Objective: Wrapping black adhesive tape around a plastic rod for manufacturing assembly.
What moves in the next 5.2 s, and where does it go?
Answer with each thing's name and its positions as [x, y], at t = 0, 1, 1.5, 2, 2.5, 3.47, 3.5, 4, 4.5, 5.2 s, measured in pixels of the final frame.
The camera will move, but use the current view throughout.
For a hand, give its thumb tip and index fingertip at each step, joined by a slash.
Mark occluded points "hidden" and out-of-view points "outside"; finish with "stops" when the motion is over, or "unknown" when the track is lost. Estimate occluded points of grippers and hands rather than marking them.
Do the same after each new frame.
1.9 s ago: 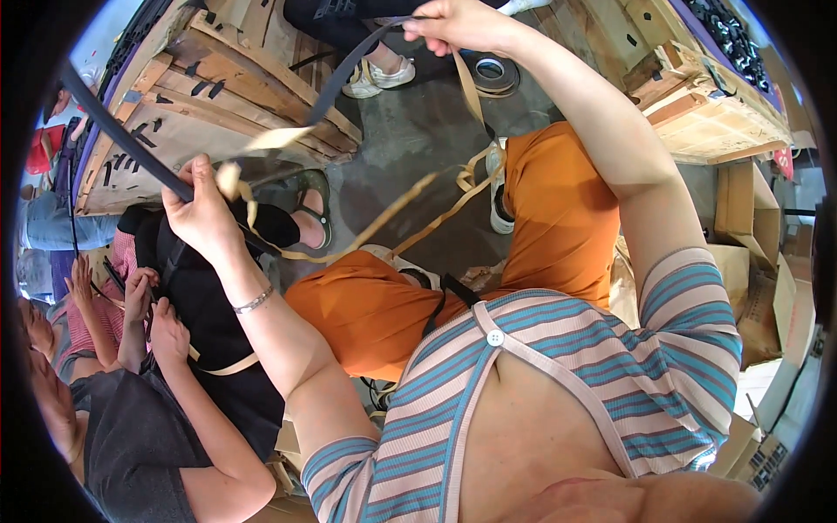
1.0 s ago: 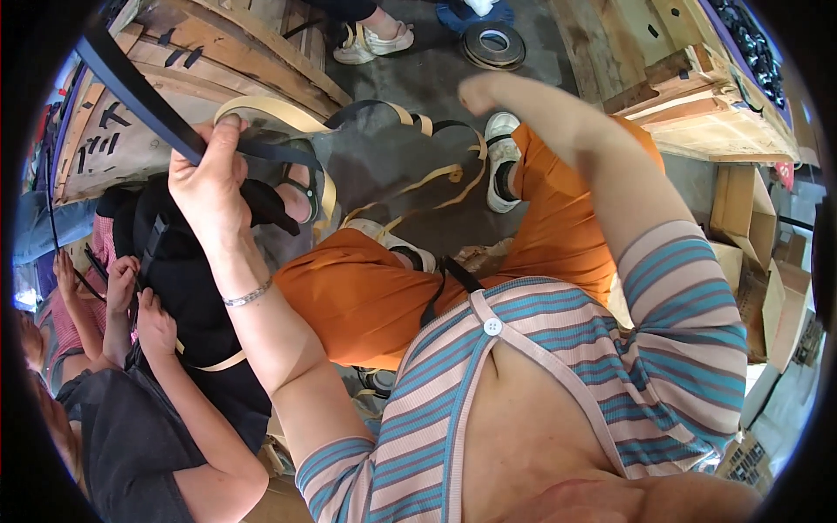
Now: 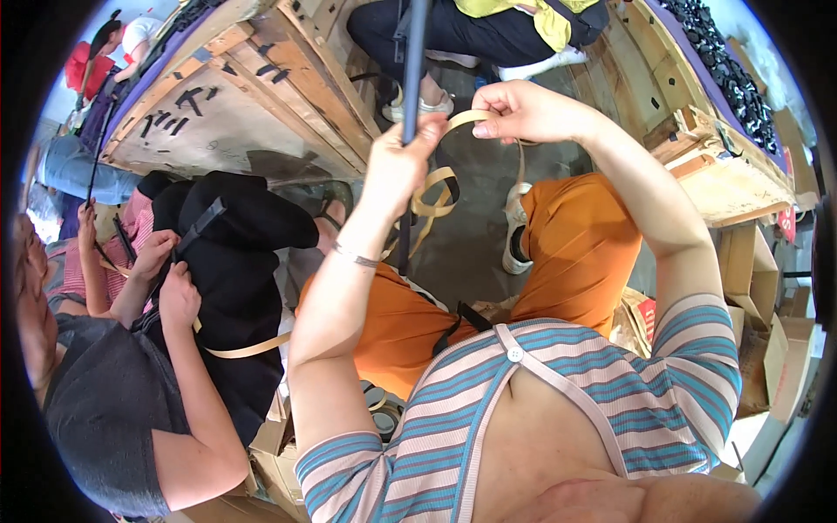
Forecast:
black plastic rod: [411, 120] [326, 142] [339, 141] [279, 168] [316, 150] [333, 150] [331, 150] [316, 156] [321, 161] [352, 113]
black adhesive tape strip with tan backing: [473, 116] [500, 64] [381, 141] [373, 90] [354, 146] [361, 147] [360, 146] [370, 132] [349, 175] [377, 125]
left hand: [436, 120]/[443, 119] [371, 148]/[361, 140] [382, 143]/[372, 134] [314, 162]/[308, 154] [348, 142]/[343, 134] [343, 161]/[347, 159] [346, 162]/[349, 161] [325, 175]/[330, 166] [334, 180]/[340, 174] [361, 149]/[357, 139]
right hand: [474, 132]/[486, 131] [702, 20]/[686, 21] [373, 162]/[350, 120] [469, 34]/[463, 56] [353, 166]/[327, 129] [370, 159]/[360, 136] [368, 162]/[361, 145] [413, 115]/[401, 112] [359, 167]/[356, 176] [379, 118]/[377, 135]

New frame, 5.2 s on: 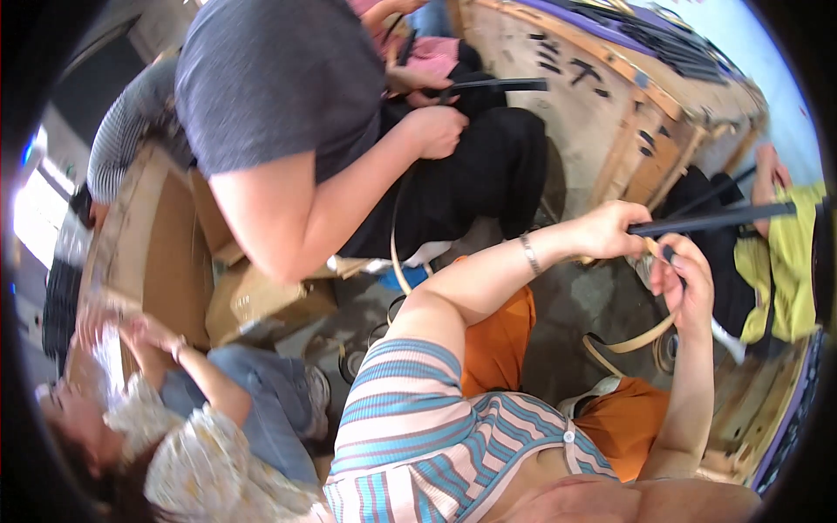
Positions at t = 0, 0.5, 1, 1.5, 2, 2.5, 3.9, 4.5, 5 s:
black plastic rod: [660, 228] [618, 163] [635, 186] [650, 206] [648, 202] [647, 204] [656, 205] [662, 209] [653, 200]
black adhesive tape strip with tan backing: [667, 252] [711, 265] [703, 221] [688, 214] [686, 213] [690, 214] [701, 208] [704, 202] [702, 201]
left hand: [642, 249]/[644, 240] [631, 184]/[623, 191] [632, 188]/[631, 207] [645, 205]/[638, 226] [645, 201]/[637, 225] [643, 202]/[635, 225] [664, 214]/[654, 213] [669, 202]/[663, 222] [661, 194]/[656, 205]
right hand: [679, 255]/[665, 259] [717, 247]/[712, 251] [705, 227]/[696, 236] [685, 213]/[681, 224] [680, 207]/[676, 221] [684, 206]/[679, 220] [694, 198]/[694, 205] [710, 211]/[703, 214] [706, 212]/[702, 213]

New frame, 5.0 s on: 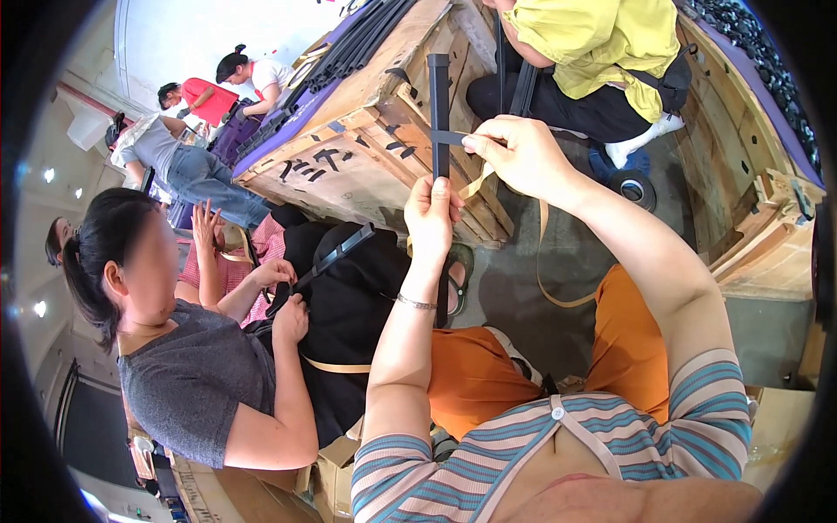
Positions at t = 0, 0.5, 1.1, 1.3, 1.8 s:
black adhesive tape strip with tan backing: [460, 139] [467, 135] [473, 135] [477, 137] [480, 136]
left hand: [440, 177]/[451, 184] [430, 173]/[449, 185] [419, 171]/[443, 179] stops
right hand: [471, 141]/[475, 144] [482, 137]/[484, 141] [499, 140]/[502, 139] stops

